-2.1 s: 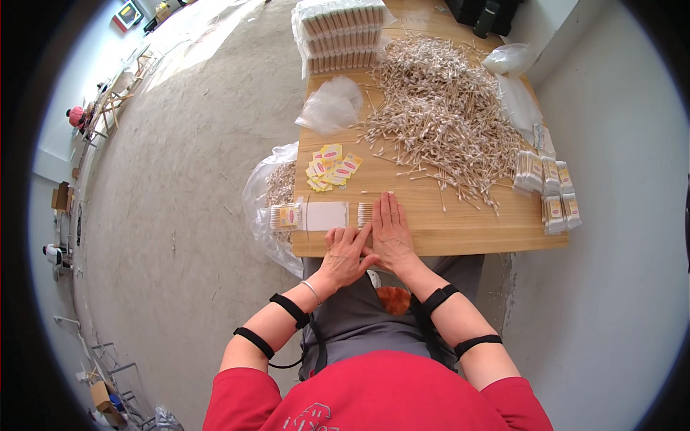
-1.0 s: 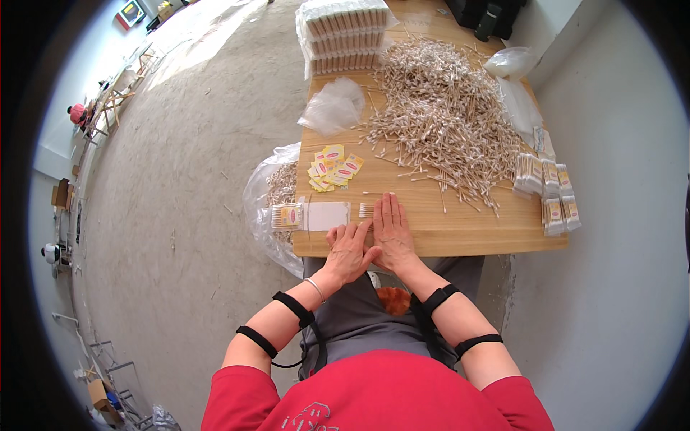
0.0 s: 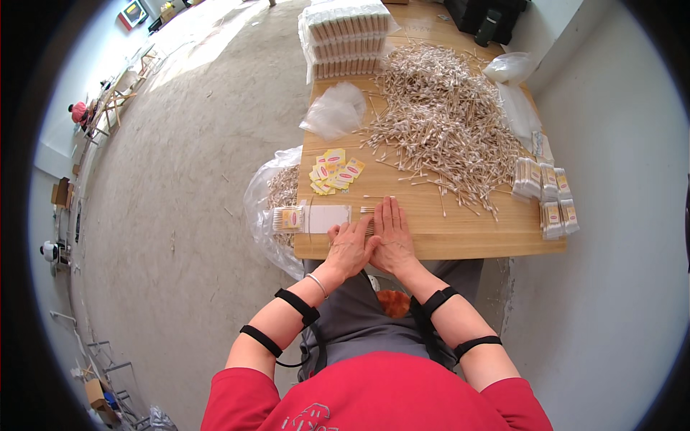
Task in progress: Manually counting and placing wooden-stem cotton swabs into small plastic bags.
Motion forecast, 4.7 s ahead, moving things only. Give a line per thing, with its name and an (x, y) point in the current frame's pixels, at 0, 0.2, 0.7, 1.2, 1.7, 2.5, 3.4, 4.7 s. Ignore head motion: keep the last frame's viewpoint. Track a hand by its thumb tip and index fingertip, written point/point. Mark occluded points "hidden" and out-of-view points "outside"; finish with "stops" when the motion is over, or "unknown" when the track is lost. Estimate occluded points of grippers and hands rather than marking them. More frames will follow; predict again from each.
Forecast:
bunch of wooden cotton swabs: (370, 218) (371, 220) (370, 224) (335, 217) (327, 219) (311, 219) (299, 216) hidden
left hand: (377, 239)/(368, 216) (364, 237)/(364, 212) (363, 235)/(364, 213) (321, 203)/(324, 188) (310, 206)/(312, 191) (283, 202)/(291, 195) (286, 202)/(299, 196) (392, 221)/(392, 216)
right hand: (368, 239)/(381, 204) (365, 242)/(381, 204) (365, 246)/(380, 209) (332, 237)/(349, 204) (322, 241)/(340, 206) (301, 243)/(322, 205) (291, 214)/(299, 191) (404, 203)/(416, 193)

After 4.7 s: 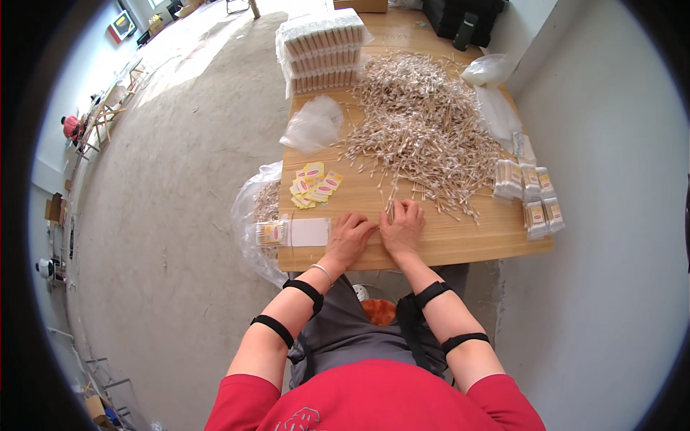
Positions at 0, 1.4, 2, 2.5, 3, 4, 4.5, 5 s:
left hand: (372, 231)/(372, 226) (375, 234)/(377, 226) (376, 233)/(377, 225) (368, 228)/(368, 214) (359, 203)/(358, 195) (352, 196)/(348, 205) (359, 198)/(350, 194) (365, 197)/(366, 198)
right hand: (384, 213)/(395, 201) (388, 216)/(385, 212) (396, 210)/(396, 205) (382, 214)/(383, 211) (380, 212)/(381, 211) (381, 211)/(384, 206) (385, 203)/(388, 200) (376, 216)/(379, 216)

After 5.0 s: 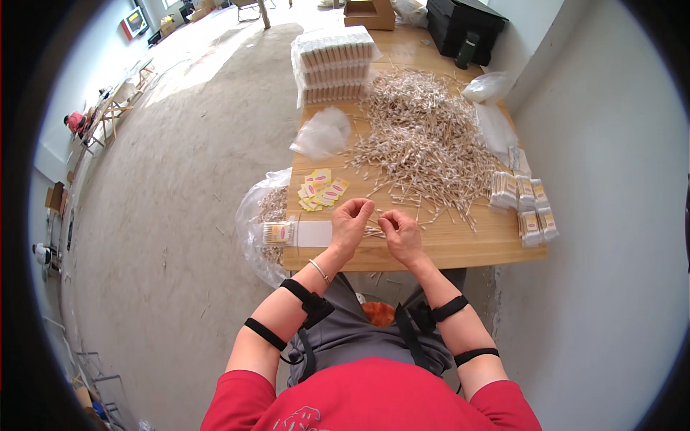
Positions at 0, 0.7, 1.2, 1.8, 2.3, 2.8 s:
single wooden cotton swab: (377, 212) (381, 213) (380, 215) (381, 237) hidden hidden
left hand: (369, 202)/(370, 204) (379, 212)/(380, 210) (376, 213)/(377, 212) (373, 234)/(371, 236) (372, 241)/(364, 210) (378, 239)/(371, 211)
right hand: (379, 221)/(381, 221) (385, 220)/(379, 229) (384, 223)/(380, 231) (384, 243)/(383, 249) (389, 222)/(391, 220) (388, 217)/(387, 214)

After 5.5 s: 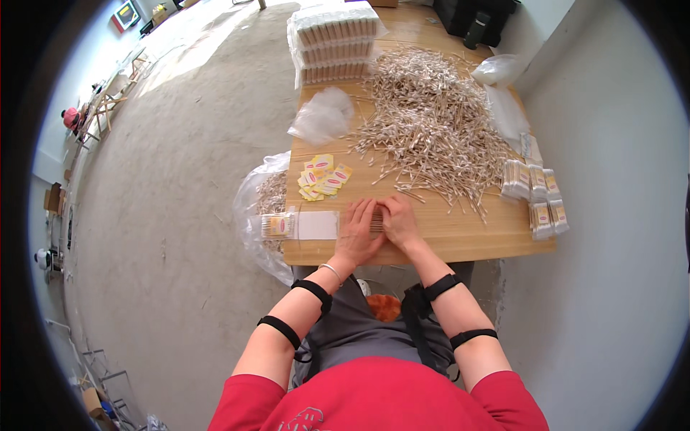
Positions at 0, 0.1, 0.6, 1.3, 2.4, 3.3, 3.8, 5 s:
bunch of wooden cotton swabs: (377, 220) (381, 222) (374, 220) (364, 224) (366, 219) (363, 217) (363, 220) (358, 223)
left hand: (383, 230)/(374, 201) (384, 232)/(375, 204) (364, 218)/(356, 194) (346, 205)/(349, 192) (343, 201)/(350, 190) (341, 202)/(346, 190) stops
right hand: (383, 208)/(381, 204) (398, 202)/(397, 197) (386, 206)/(384, 203) (379, 207)/(381, 192) (366, 234)/(375, 201) (359, 237)/(370, 201) (379, 205)/(385, 185) (352, 239)/(369, 206)

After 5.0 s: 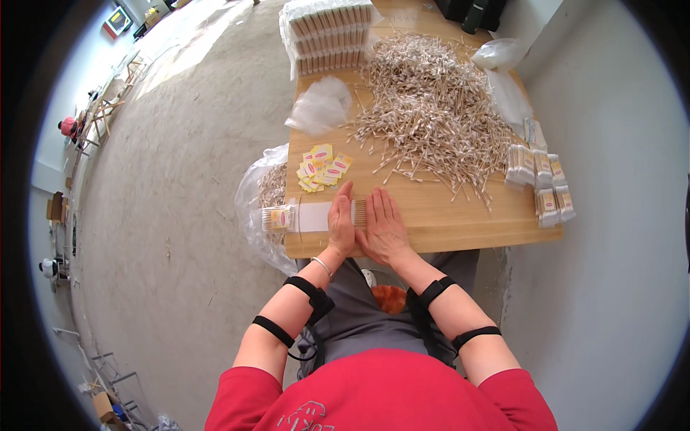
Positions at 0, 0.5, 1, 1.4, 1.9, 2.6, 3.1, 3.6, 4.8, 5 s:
bunch of wooden cotton swabs: (361, 213) (360, 212) (358, 212) (358, 210) (359, 209) (360, 214) (362, 212) (361, 217) (317, 217) (316, 216)
left hand: (340, 195)/(347, 183) (363, 240)/(359, 219) (368, 246)/(362, 220) (370, 246)/(362, 216) (372, 242)/(363, 215) (372, 236)/(358, 207) (361, 228)/(356, 202) (357, 225)/(353, 203) (303, 203)/(308, 189) (306, 205)/(308, 189)

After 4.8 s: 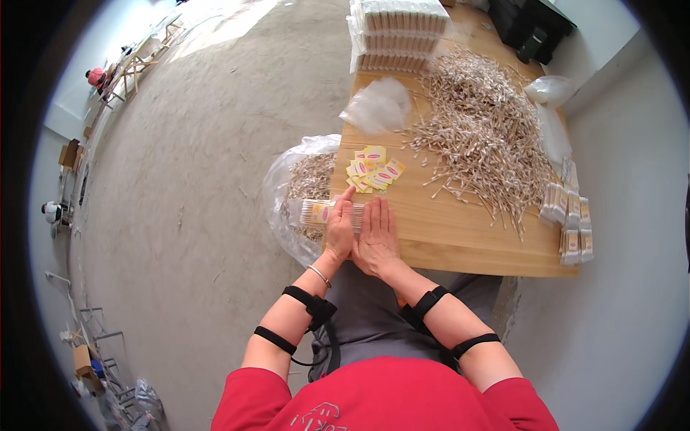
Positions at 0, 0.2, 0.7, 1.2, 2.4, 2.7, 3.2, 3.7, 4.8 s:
left hand: (348, 200)/(353, 187) (352, 203)/(353, 187) (338, 199)/(349, 185) (351, 205)/(348, 185) (307, 190)/(316, 183) (312, 196)/(325, 190) (313, 196)/(326, 190) (314, 195)/(325, 190) (309, 192)/(322, 188)

